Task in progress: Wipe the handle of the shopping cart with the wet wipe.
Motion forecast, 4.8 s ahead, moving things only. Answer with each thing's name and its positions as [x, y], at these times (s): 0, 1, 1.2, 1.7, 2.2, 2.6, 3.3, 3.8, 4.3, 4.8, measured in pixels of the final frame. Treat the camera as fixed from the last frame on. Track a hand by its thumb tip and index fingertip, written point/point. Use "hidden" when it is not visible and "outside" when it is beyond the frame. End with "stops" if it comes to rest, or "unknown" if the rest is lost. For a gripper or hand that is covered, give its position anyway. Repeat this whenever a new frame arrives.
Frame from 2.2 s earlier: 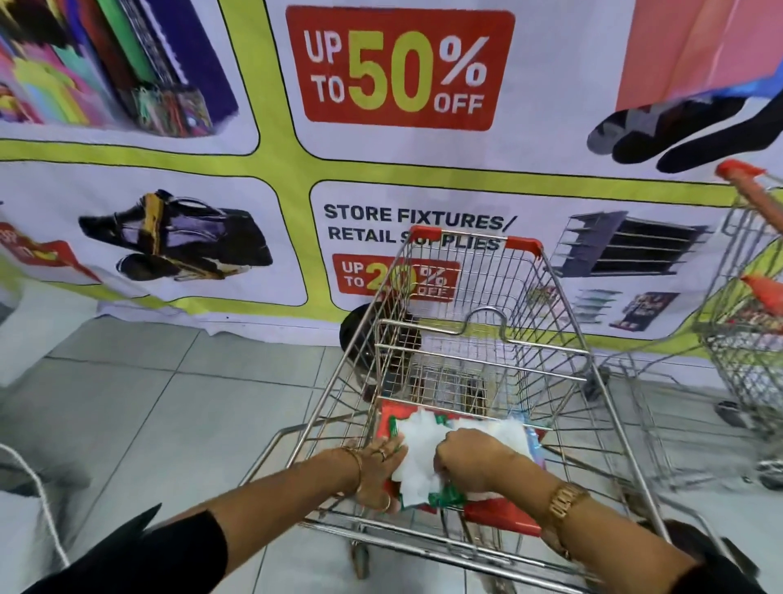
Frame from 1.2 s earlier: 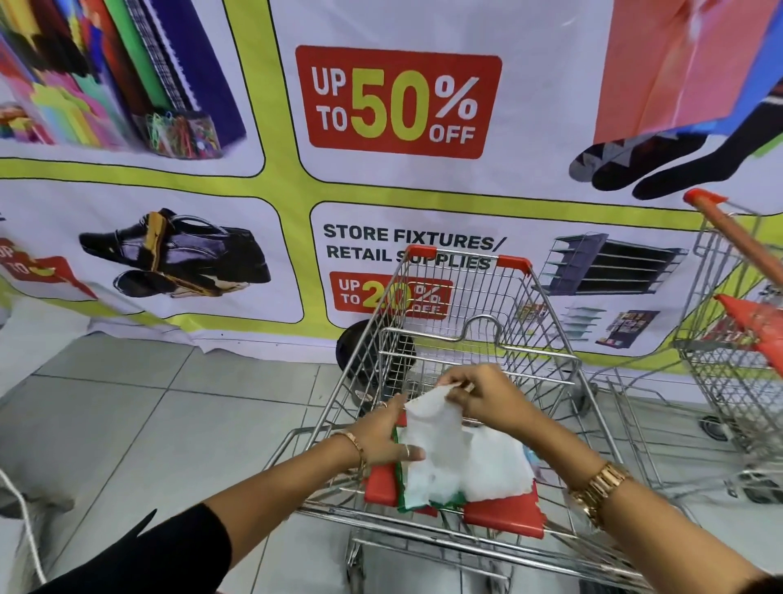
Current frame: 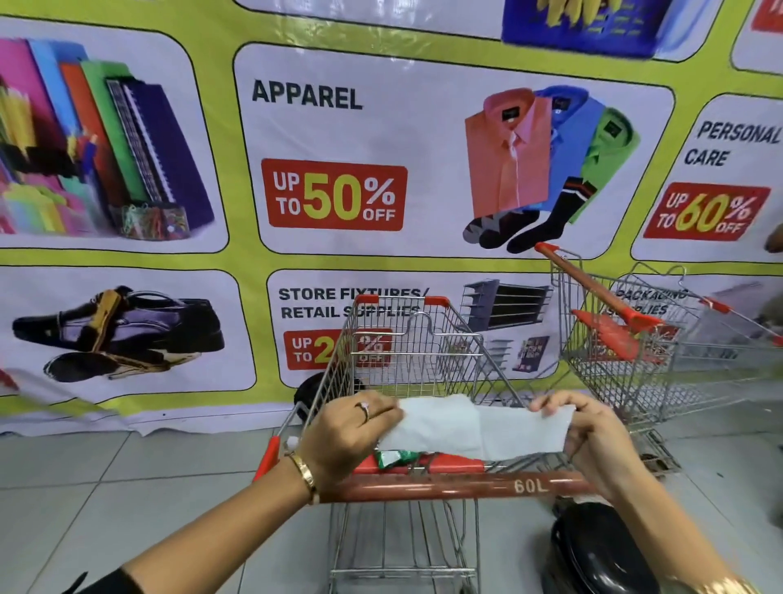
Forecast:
white wet wipe: [475, 429] [463, 412] [452, 387] [503, 374] [485, 379] [488, 369] [457, 448] [441, 474] [427, 485] [468, 479]
green and white wet wipe package: [401, 459] [401, 459] [401, 459] [418, 429] [421, 437] [420, 429] stops
left hand: [396, 413]/[395, 412] [367, 433]/[374, 429] [356, 414]/[370, 405] [375, 381]/[378, 380] [389, 443]/[396, 437] [432, 390]/[457, 392] [391, 435]/[398, 444] [375, 453]/[371, 456] [308, 441]/[309, 407] [287, 432]/[268, 405]
right hand: [557, 429]/[549, 418] [514, 390]/[511, 375] [504, 369]/[501, 358] [503, 359]/[498, 347] [492, 362]/[488, 349] [496, 350]/[487, 335] [512, 435]/[511, 418] [511, 468]/[495, 459] [410, 461]/[421, 446] [435, 474]/[431, 478]

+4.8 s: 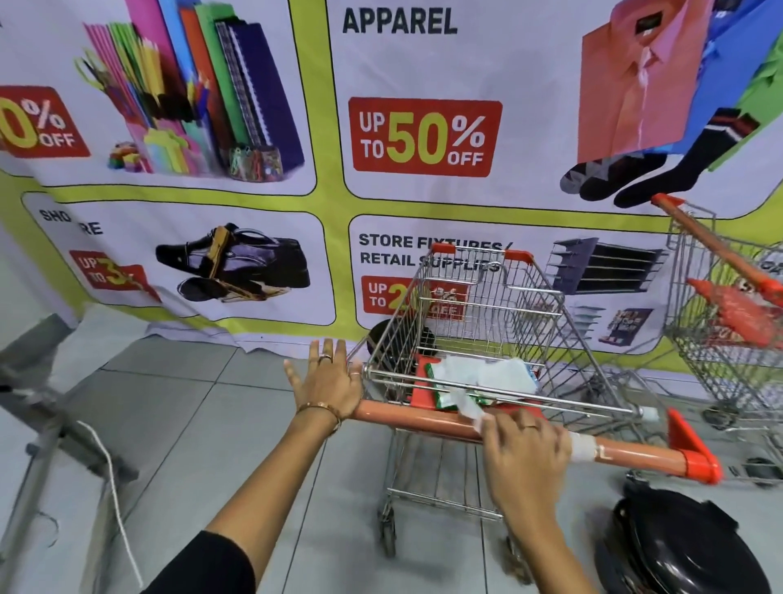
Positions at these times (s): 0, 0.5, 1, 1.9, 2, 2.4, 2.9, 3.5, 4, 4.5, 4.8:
white wet wipe: [524, 431] [458, 418] [446, 417] [531, 438] [605, 447] [502, 432] [623, 454] [635, 453] [469, 427] [566, 445] [458, 425]
left hand: [354, 360]/[339, 334] [363, 362]/[344, 332] [374, 358]/[356, 333] [368, 360]/[352, 336] [368, 360]/[351, 337] [374, 364]/[360, 339] stops
right hand: [489, 419]/[485, 424] [433, 402]/[431, 419] [414, 404]/[421, 420] [506, 429]/[503, 428] [581, 439]/[578, 438] [472, 416]/[466, 428] [577, 429]/[569, 437] [598, 439]/[593, 443] [436, 423]/[435, 414] [522, 427]/[522, 421] [434, 435]/[426, 407]

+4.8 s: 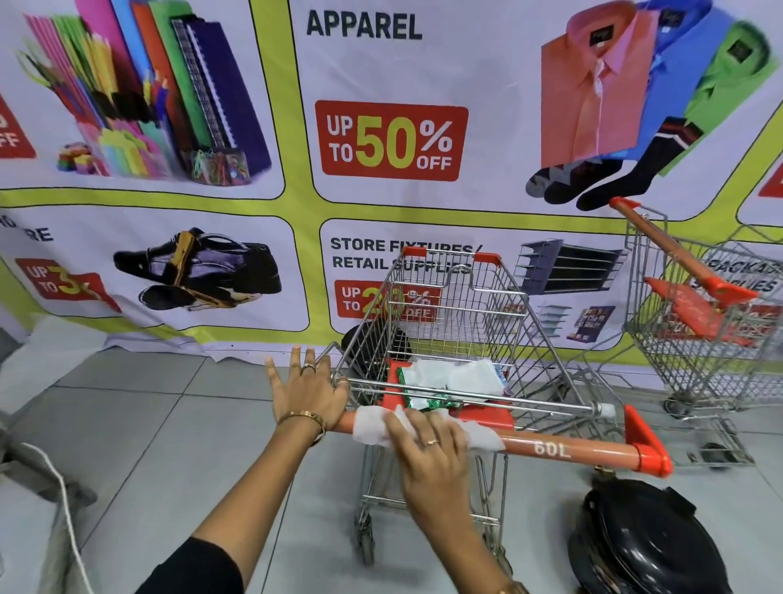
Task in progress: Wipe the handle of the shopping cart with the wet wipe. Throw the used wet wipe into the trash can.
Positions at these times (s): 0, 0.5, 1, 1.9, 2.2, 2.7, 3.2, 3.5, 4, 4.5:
white wet wipe: [426, 430] [552, 449] [535, 442] [447, 409] [562, 364] outside outside outside outside outside
left hand: [340, 372]/[326, 348] [342, 372]/[327, 346] [343, 371]/[327, 343] [352, 347]/[361, 337] [486, 349]/[485, 350] [681, 412]/[681, 418] outside outside outside [738, 484]/[742, 483]
right hand: [401, 441]/[394, 413] [520, 439]/[523, 427] [509, 439]/[511, 418] [458, 397]/[451, 388] [576, 350]/[559, 336] outside outside outside outside outside

